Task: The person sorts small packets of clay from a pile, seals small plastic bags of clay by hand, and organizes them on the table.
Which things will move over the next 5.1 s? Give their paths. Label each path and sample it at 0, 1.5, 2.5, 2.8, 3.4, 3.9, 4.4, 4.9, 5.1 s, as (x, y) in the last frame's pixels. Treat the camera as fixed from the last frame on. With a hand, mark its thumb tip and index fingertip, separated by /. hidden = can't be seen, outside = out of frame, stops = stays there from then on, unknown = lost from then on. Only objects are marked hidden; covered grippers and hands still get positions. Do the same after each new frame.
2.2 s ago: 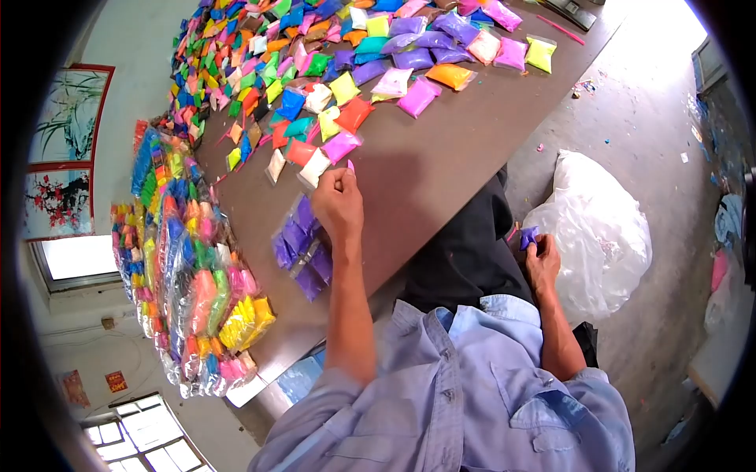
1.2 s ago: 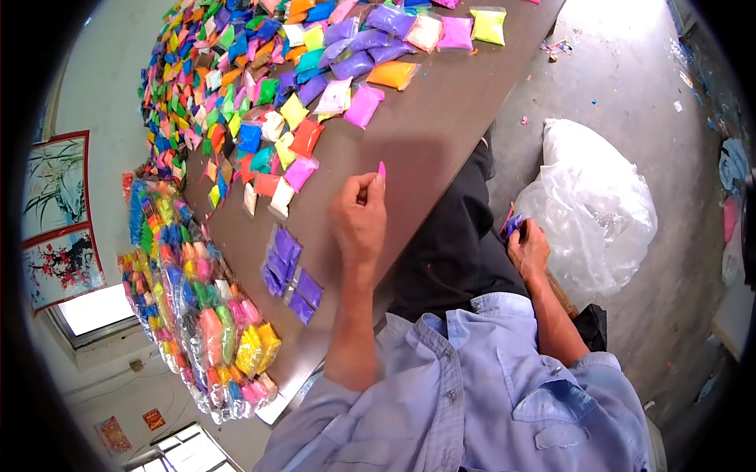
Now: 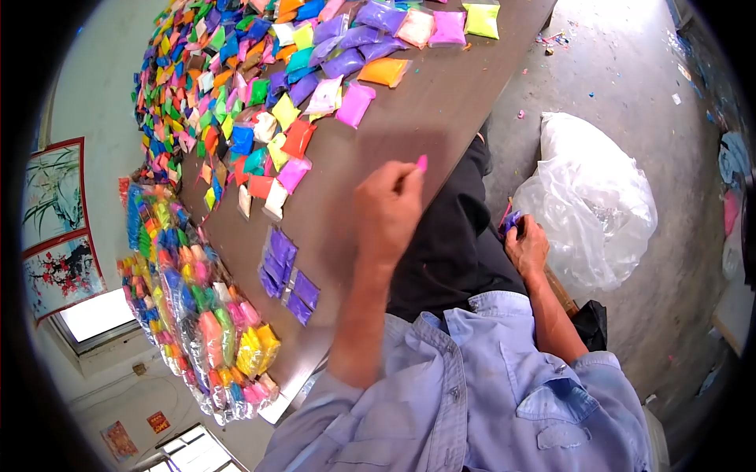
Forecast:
pink plastic clay knife: (422, 164) (419, 145) (460, 129) (408, 134) (432, 143) (413, 136) (339, 157) (482, 136) (372, 154)
left hand: (416, 169)/(411, 173) (415, 149)/(411, 155) (454, 130)/(448, 134) (405, 137)/(399, 142) (429, 150)/(423, 155) (412, 138)/(405, 143) (336, 161)/(335, 164) (486, 141)/(473, 142) (366, 160)/(363, 166)

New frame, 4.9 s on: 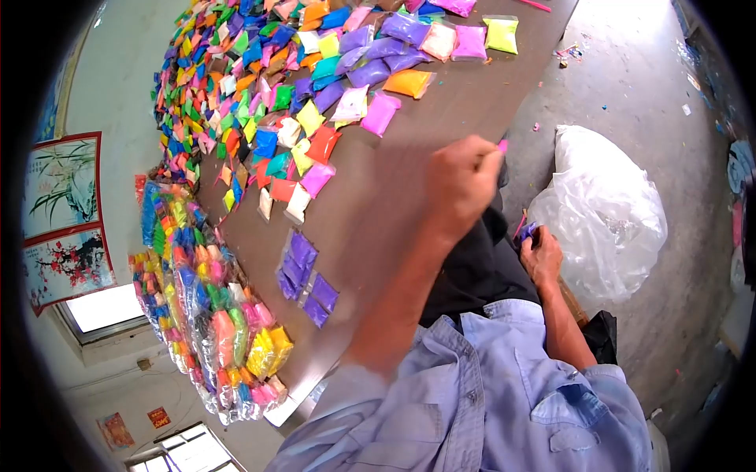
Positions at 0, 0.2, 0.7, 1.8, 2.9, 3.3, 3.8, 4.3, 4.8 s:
pink plastic clay knife: (502, 147) (397, 162) (467, 153) (496, 164) (493, 170) (420, 135) (431, 133) (556, 148) (424, 240)
left hand: (506, 152)/(494, 153) (391, 167)/(388, 173) (461, 156)/(455, 160) (489, 166)/(481, 168) (479, 167)/(470, 170) (419, 137)/(414, 143) (431, 134)/(424, 143) (555, 148)/(536, 157) (448, 208)/(447, 205)

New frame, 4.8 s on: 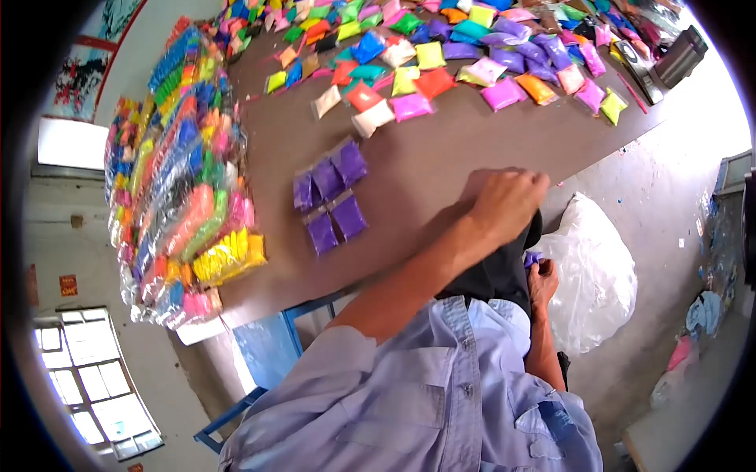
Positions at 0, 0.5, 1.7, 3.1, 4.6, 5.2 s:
pink plastic clay knife: (513, 211) (389, 223) (281, 228) (285, 242) stops
purple clay packet: (533, 260) (534, 260) (452, 176) (411, 216) (413, 215) (421, 223)
left hand: (535, 198)/(536, 195) (395, 237)/(388, 225) (281, 236)/(276, 230) (405, 206)/(405, 214) (405, 207)/(408, 215) (409, 209)/(404, 227)
right hand: (536, 263)/(537, 262) (538, 264)/(540, 264) (462, 172)/(454, 167) (418, 200)/(417, 197) (418, 210)/(421, 205) (461, 195)/(440, 201)

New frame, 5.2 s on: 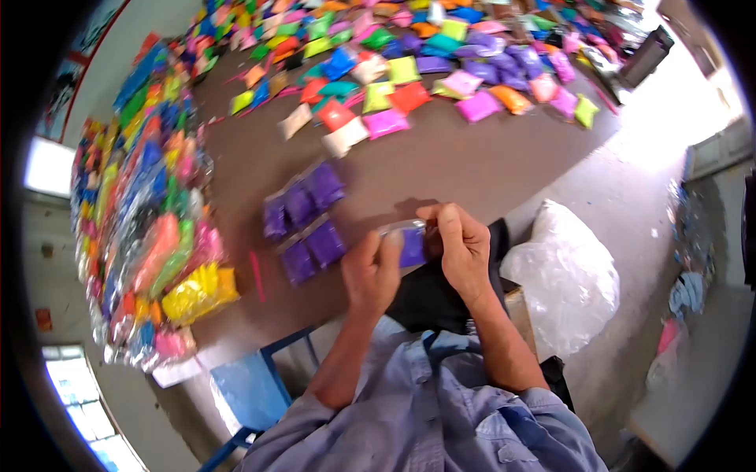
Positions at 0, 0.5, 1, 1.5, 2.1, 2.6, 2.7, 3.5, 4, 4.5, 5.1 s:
purple clay packet: (408, 244) (423, 248) (425, 251) (449, 240) (457, 165) (460, 147) (463, 146) (465, 146) (459, 155) (456, 164) (461, 157)
left hand: (394, 231)/(389, 250) (412, 233)/(401, 250) (416, 236)/(408, 251) (437, 220)/(438, 212) (436, 139)/(432, 151) (456, 147)/(444, 158) (454, 148)/(442, 159) (459, 151)/(451, 161) (449, 145)/(441, 154) (448, 144)/(443, 150) (455, 150)/(449, 153)
right hand: (449, 210)/(427, 219) (526, 275)/(521, 282) (508, 305)/(521, 312) (475, 214)/(470, 202) (469, 138)/(462, 147) (489, 139)/(474, 145) (489, 140)/(475, 146) (485, 136)/(468, 150) (482, 142)/(468, 145) (472, 145)/(461, 147) (478, 142)/(466, 148)

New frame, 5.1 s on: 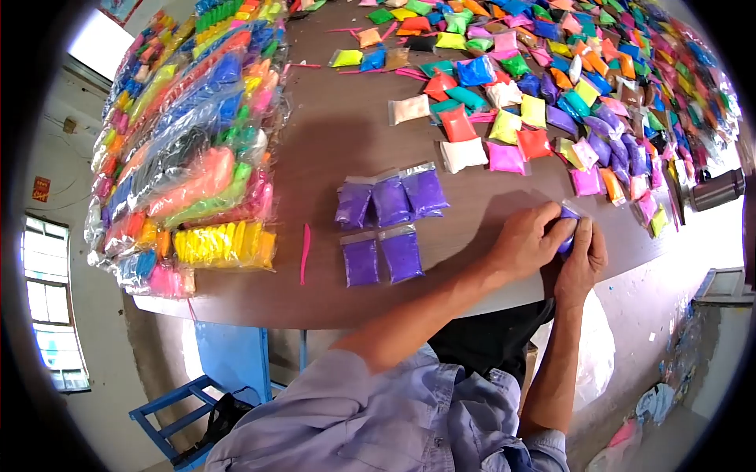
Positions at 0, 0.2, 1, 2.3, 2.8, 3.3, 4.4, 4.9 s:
purple clay packet: (567, 229) (566, 226) (565, 227) (559, 228) (406, 258) (358, 261) stops
left hand: (568, 222)/(559, 221) (565, 219)/(557, 218) (569, 224)/(564, 220) (558, 244)/(551, 236) (403, 269)/(400, 268) (345, 262)/(342, 265) (480, 160)/(473, 151) (551, 92)/(559, 81)
right hand: (586, 222)/(572, 221) (583, 220)/(569, 225) (583, 223)/(572, 218) (572, 227)/(563, 223) (569, 224)/(559, 221) (569, 224)/(558, 221) (567, 228)/(563, 226) (575, 225)/(570, 223)

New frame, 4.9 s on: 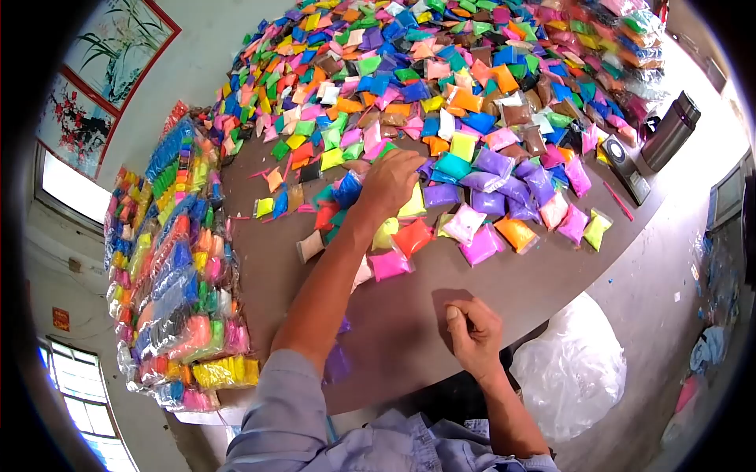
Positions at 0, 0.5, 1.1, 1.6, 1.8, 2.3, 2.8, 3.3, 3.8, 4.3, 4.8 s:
purple clay packet: (424, 169) (447, 267) (451, 292) (442, 282) (445, 287) (480, 295) (476, 301) (471, 309) (497, 286) (511, 278) (520, 275)
left hand: (415, 175)/(420, 158) (427, 267)/(435, 268) (443, 296)/(441, 299) (423, 280)/(431, 283) (427, 281)/(437, 277) (446, 291)/(463, 301) (467, 305)/(466, 309) (467, 304)/(465, 304) (490, 270)/(487, 268) (505, 270)/(497, 271) (511, 275)/(499, 276)
right hand: (453, 309)/(449, 307) (466, 304)/(467, 289) (456, 309)/(453, 304) (511, 298)/(519, 280) (504, 305)/(517, 278) (484, 303)/(487, 289) (487, 296)/(484, 293) (481, 303)/(478, 299) (507, 277)/(504, 274) (521, 267)/(517, 269) (532, 267)/(525, 269)

